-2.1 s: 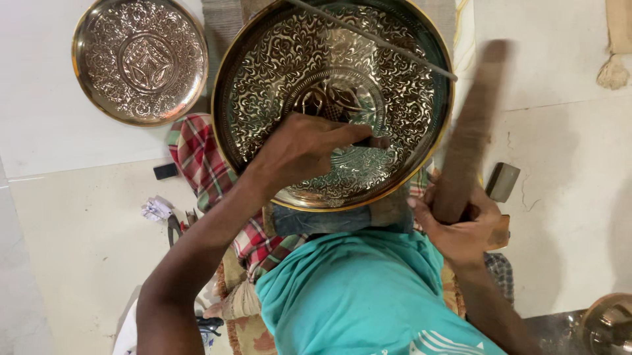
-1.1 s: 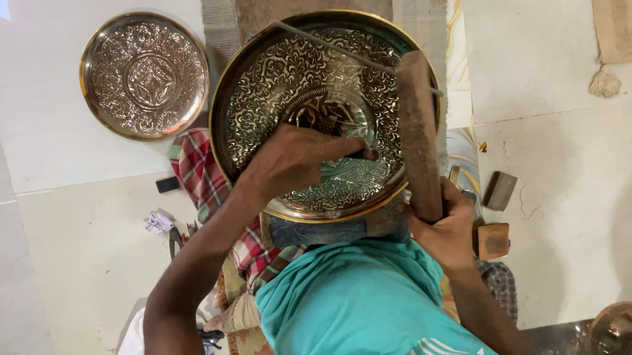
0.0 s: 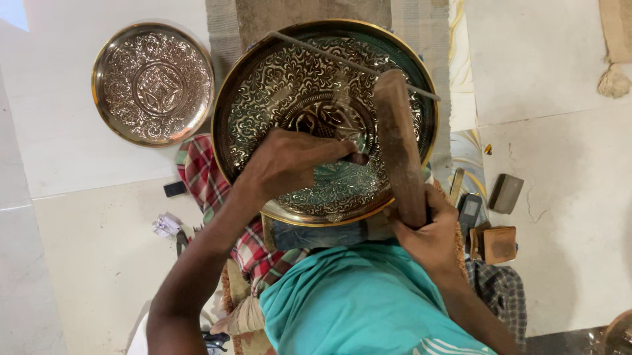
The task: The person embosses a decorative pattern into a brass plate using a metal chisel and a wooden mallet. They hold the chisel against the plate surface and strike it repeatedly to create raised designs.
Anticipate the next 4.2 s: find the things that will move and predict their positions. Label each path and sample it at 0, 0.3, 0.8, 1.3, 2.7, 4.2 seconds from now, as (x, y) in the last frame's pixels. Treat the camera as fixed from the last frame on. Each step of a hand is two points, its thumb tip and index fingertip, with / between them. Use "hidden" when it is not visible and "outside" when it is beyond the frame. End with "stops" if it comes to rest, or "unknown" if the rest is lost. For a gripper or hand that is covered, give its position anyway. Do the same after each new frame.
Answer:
wooden mallet stick: (401, 150) (462, 139) (371, 139) (392, 139) (370, 146) (462, 185)
metal chisel: (354, 157) (356, 154) (346, 154) (344, 149) (339, 150) (338, 126)
left hand: (314, 157)/(351, 145) (311, 157)/(348, 144) (311, 159)/(353, 143) (301, 156)/(343, 136) (297, 151)/(335, 137) (348, 135)/(333, 107)
right hand: (391, 214)/(402, 200) (400, 201)/(413, 184) (395, 203)/(405, 179) (389, 210)/(398, 189) (372, 210)/(389, 198) (389, 224)/(403, 213)

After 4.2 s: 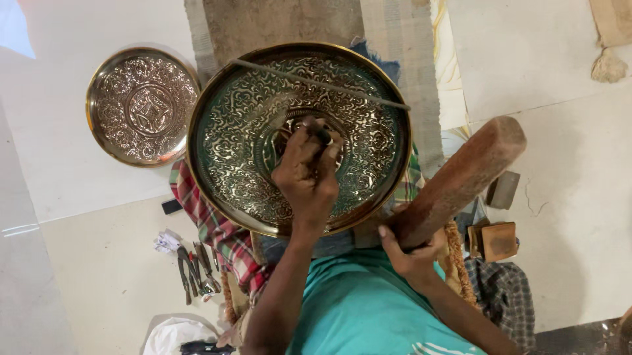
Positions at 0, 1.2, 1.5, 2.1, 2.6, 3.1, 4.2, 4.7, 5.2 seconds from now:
wooden mallet stick: (454, 184) (316, 142) (278, 138) (328, 102) (297, 133) (302, 136) (278, 139) (288, 125) (283, 123)
metal chisel: (321, 136) (310, 169) (311, 171) (322, 146) (318, 165) (320, 164) (318, 170) (318, 164) (309, 165)
left hand: (331, 144)/(314, 118) (310, 155)/(313, 145) (309, 158)/(312, 142) (314, 148)/(318, 134) (313, 160)/(307, 134) (312, 161)/(319, 145) (317, 165)/(318, 146) (313, 158)/(319, 145) (304, 163)/(303, 147)
right hand: (384, 228)/(397, 216) (418, 174)/(411, 129) (415, 168)/(402, 124) (434, 165)/(417, 121) (412, 161)/(405, 119) (412, 165)/(405, 120) (399, 166)/(395, 124) (409, 167)/(400, 126) (391, 178)/(383, 138)

